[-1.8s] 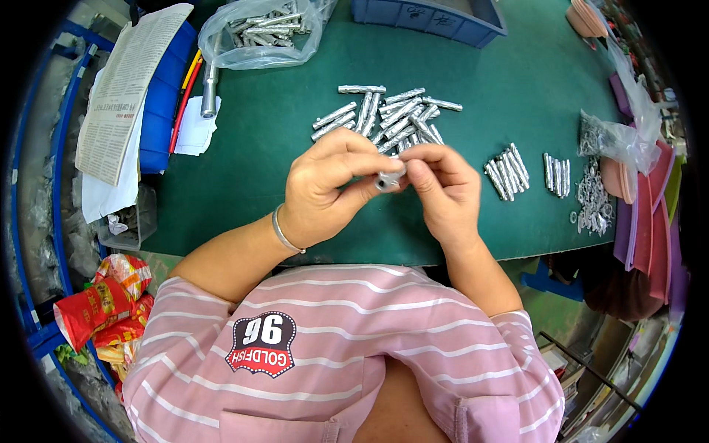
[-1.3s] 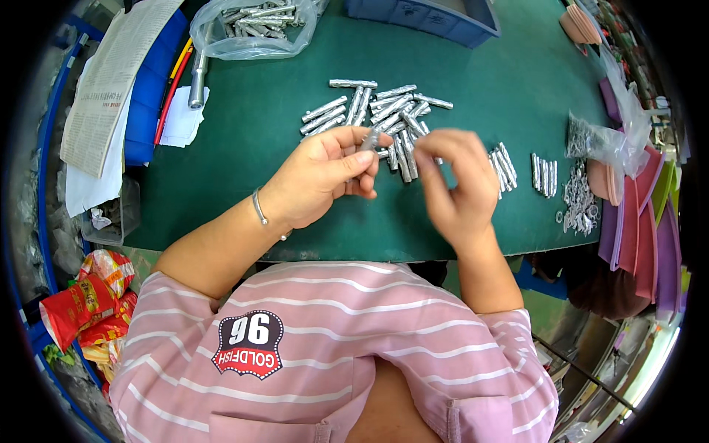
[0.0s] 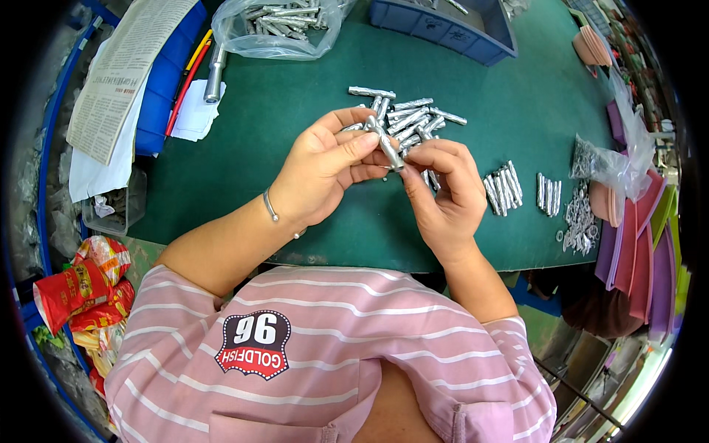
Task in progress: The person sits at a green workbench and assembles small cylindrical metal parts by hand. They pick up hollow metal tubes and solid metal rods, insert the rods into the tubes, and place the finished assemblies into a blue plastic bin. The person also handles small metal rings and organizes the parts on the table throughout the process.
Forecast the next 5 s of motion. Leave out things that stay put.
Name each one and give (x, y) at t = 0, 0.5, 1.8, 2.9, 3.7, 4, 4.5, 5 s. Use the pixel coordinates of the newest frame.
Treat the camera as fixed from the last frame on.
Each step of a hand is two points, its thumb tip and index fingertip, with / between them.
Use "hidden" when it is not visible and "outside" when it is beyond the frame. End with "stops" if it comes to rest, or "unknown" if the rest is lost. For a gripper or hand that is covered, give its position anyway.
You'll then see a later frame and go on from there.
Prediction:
silver metal tube: (385, 144) (350, 141) (365, 179) (375, 170) (369, 168) (355, 155) (352, 174) (345, 149)
silver metal tube: hidden (430, 142) (406, 189) (391, 173) (385, 165) (369, 152) (371, 171) (357, 142)
silver metal tube: hidden hidden hidden (435, 173) (419, 174) (392, 162) (392, 178) (391, 150)
left hand: (371, 135)/(379, 120) (373, 145)/(377, 143) (392, 195)/(398, 174) (391, 176)/(403, 168) (397, 168)/(396, 184) (391, 164)/(391, 166) (389, 180)/(390, 163) (384, 153)/(387, 140)
right hand: (403, 167)/(414, 158) (444, 144)/(447, 136) (399, 197)/(413, 180) (419, 169)/(427, 159) (416, 187)/(431, 174) (415, 188)/(413, 179) (428, 164)/(431, 153) (401, 176)/(413, 160)

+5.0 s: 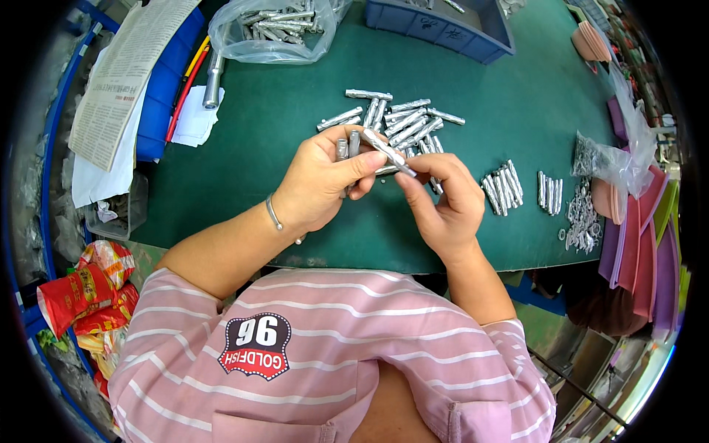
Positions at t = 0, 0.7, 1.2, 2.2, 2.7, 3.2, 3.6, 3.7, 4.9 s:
silver metal tube: (342, 152) (344, 162) (355, 162) (280, 34) hidden hidden hidden hidden hidden
silver metal tube: (354, 145) (357, 152) (366, 150) (287, 33) hidden hidden hidden hidden hidden
silver metal tube: (388, 152) (394, 162) (394, 139) (295, 35) hidden hidden hidden hidden hidden
silver metal tube: hidden hidden hidden hidden hidden hidden (430, 140) (425, 140) (420, 169)
left hand: (381, 155)/(384, 142) (377, 157)/(390, 147) (308, 93)/(385, 106) (276, 21)/(288, 17) (330, 164)/(324, 89) (345, 149)/(359, 103) (362, 148)/(369, 117) (374, 159)/(378, 127) (394, 190)/(399, 157)
right hand: (399, 178)/(410, 161) (397, 178)/(406, 169) (395, 172)/(408, 155) (440, 160)/(436, 157) (433, 194)/(450, 161) (430, 162)/(439, 145) (440, 151)/(444, 145) (440, 154)/(441, 148) (417, 180)/(450, 145)

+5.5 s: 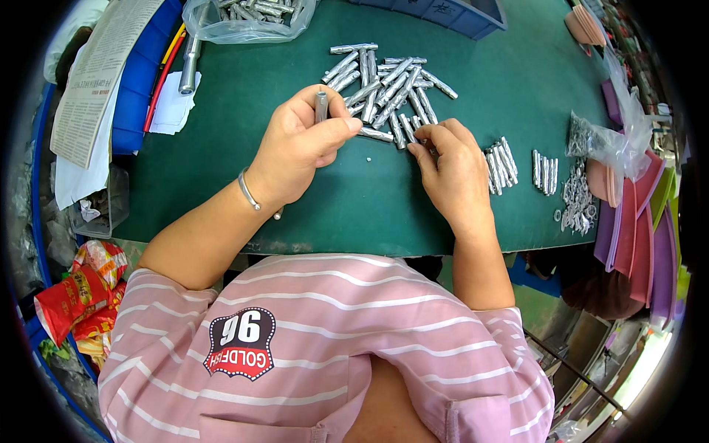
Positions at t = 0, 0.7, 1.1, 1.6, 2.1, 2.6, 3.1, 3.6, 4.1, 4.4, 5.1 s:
silver metal tube: (321, 109) (353, 162) (356, 163) (353, 147) (338, 121) (336, 141) (338, 164) (342, 170) (347, 155) (330, 143) (329, 155)
silver metal tube: (425, 144) (398, 169) (400, 171) (391, 155) (372, 134) (349, 145) (357, 164) (360, 170) (365, 150) (346, 137) (348, 147)
silver metal tube: hidden hidden hidden hidden (412, 140) (386, 153) (382, 160) (385, 165) (402, 148) (397, 148) (372, 145)
left hand: (353, 125)/(342, 118) (387, 179)/(387, 154) (384, 180)/(385, 155) (376, 165)/(377, 144) (360, 139)/(364, 117) (381, 167)/(382, 140) (377, 173)/(381, 150) (383, 182)/(387, 155) (377, 162)/(382, 147) (371, 152)/(373, 137) (378, 159)/(379, 135)
right hand: (414, 147)/(424, 143) (396, 171)/(397, 160) (397, 170)/(397, 156) (414, 140)/(415, 133) (425, 155)/(430, 150) (401, 166)/(403, 153) (399, 161)/(399, 140) (381, 171)/(383, 155) (405, 165)/(441, 124) (395, 166)/(444, 127) (382, 157)/(382, 142)

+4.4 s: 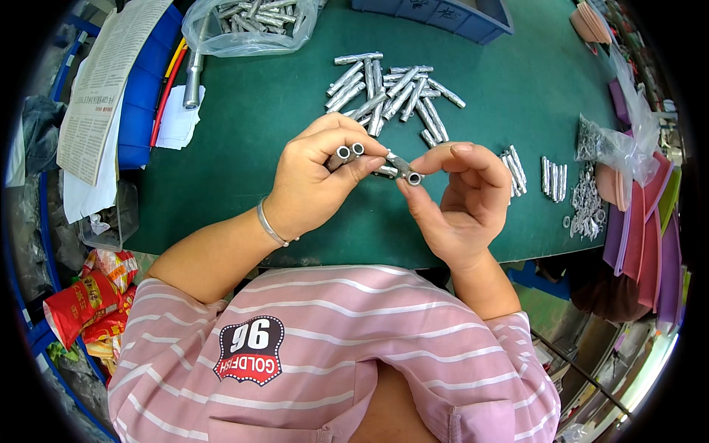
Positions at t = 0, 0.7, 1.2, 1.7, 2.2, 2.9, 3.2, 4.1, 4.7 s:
silver metal tube: (338, 158) (337, 172) (316, 140) (322, 142) (315, 174) (306, 153) (304, 152) (314, 148) (329, 156)
silver metal tube: (353, 153) (356, 164) (331, 130) (336, 136) (334, 169) (324, 147) (321, 145) (330, 142) (343, 153)
silver metal tube: (404, 169) (379, 165) (391, 145) (398, 155) (426, 179) (567, 183) (576, 185) (565, 182) (565, 182)
silver metal tube: hidden hidden hidden hidden (437, 149) (437, 149) (437, 149) (437, 149) (436, 179)
left hand: (379, 167)/(381, 152) (386, 176)/(387, 152) (360, 135)/(371, 130) (360, 133)/(374, 139) (370, 171)/(371, 165) (354, 146)/(356, 147) (350, 144)/(354, 144) (360, 141)/(364, 139) (377, 162)/(378, 155)
right hand: (403, 183)/(452, 145) (390, 172)/(390, 157) (409, 159)/(421, 148) (414, 164)/(428, 152) (402, 186)/(414, 170) (565, 188)/(568, 186) (572, 187)/(576, 184) (486, 153)/(487, 144) (432, 179)/(435, 167)

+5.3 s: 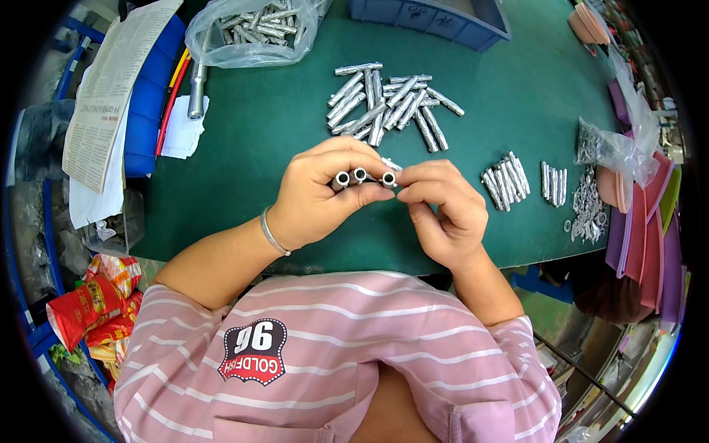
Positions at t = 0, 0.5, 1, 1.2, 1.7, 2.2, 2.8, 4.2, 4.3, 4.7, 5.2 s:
silver metal tube: (340, 181) (337, 181) (328, 158) (338, 165) (341, 164) (337, 199) (303, 172) (323, 175) (325, 176) (323, 173) (308, 170)
silver metal tube: (357, 176) (354, 175) (339, 154) (349, 163) (351, 163) (350, 194) (313, 167) (335, 170) (335, 171) (334, 169) (319, 166)
silver metal tube: (387, 178) (384, 173) (353, 154) (365, 163) (364, 160) (368, 194) (329, 165) (352, 167) (353, 168) (348, 164) (335, 161)
silver metal tube: (392, 166) (396, 168) (404, 181) (409, 187) (389, 182) (395, 197) (571, 185) stops
silver metal tube: (435, 128) (435, 128) (435, 128) (435, 128) (435, 128) (435, 128) (435, 128) (388, 166) (383, 168) (381, 168) (416, 197)
left hand: (384, 192)/(386, 173) (380, 184)/(383, 164) (378, 162)/(367, 169) (387, 169)/(377, 184) (388, 180)/(387, 179) (387, 197)/(391, 182) (360, 176)/(348, 169) (383, 180)/(382, 156) (385, 181)/(385, 155) (379, 179)/(377, 160) (369, 176)/(361, 159)
right hand: (414, 196)/(407, 191) (410, 175)/(410, 166) (406, 185)/(410, 173) (408, 188)/(412, 176) (402, 189)/(404, 178) (393, 194)/(398, 182) (566, 192)/(569, 189) (403, 174)/(401, 166) (396, 179)/(394, 171) (390, 177)/(395, 162) (407, 195)/(408, 179)

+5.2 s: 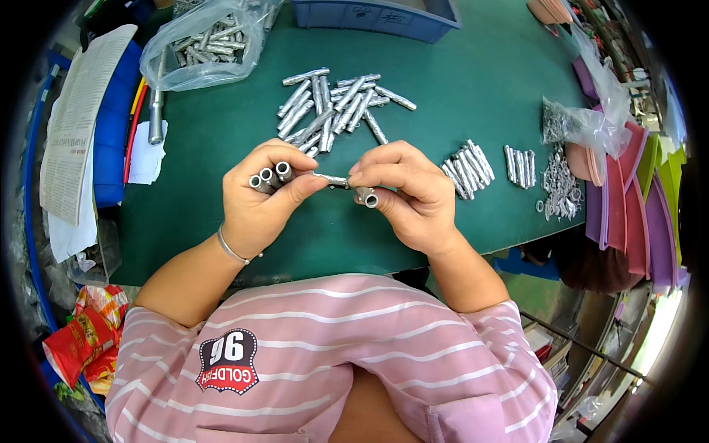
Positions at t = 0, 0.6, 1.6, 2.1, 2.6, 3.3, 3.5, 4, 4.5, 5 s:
silver metal tube: (260, 184) (254, 182) (274, 180) (285, 183) (256, 179) (251, 179) (251, 180) (256, 179) (261, 175) (268, 175)
silver metal tube: (270, 178) (264, 175) (284, 176) (294, 177) (267, 173) (261, 174) (261, 174) (265, 172) (271, 169) (278, 170)
silver metal tube: (285, 172) (277, 168) (299, 171) (310, 171) (278, 165) (272, 166) (271, 167) (277, 164) (283, 161) (291, 162)
silver metal tube: (367, 197) (488, 151) hidden hidden hidden hidden hidden hidden hidden hidden
silver metal tube: (376, 127) (376, 127) (374, 161) (346, 172) (502, 148) (508, 149) (506, 147) (483, 151) hidden hidden
silver metal tube: (395, 97) (395, 97) (395, 97) (395, 97) (395, 97) (395, 97) (395, 97) (395, 97) (387, 94) (403, 150)
left hand: (320, 182)/(310, 167) (311, 177)/(303, 166) (330, 184)/(324, 166) (335, 181)/(332, 165) (306, 166)/(304, 162) (302, 167)/(299, 162) (300, 168)/(298, 163) (304, 167)/(302, 162) (310, 164)/(308, 159) (318, 167)/(317, 161)
right hand: (360, 196)/(356, 180) (491, 155)/(492, 144) (385, 164)/(389, 151) (363, 176)/(361, 165) (505, 152)/(502, 139) (518, 150)/(507, 130) (513, 145)/(507, 129) (494, 151)/(487, 141) (402, 100)/(401, 94) (402, 154)/(402, 141)

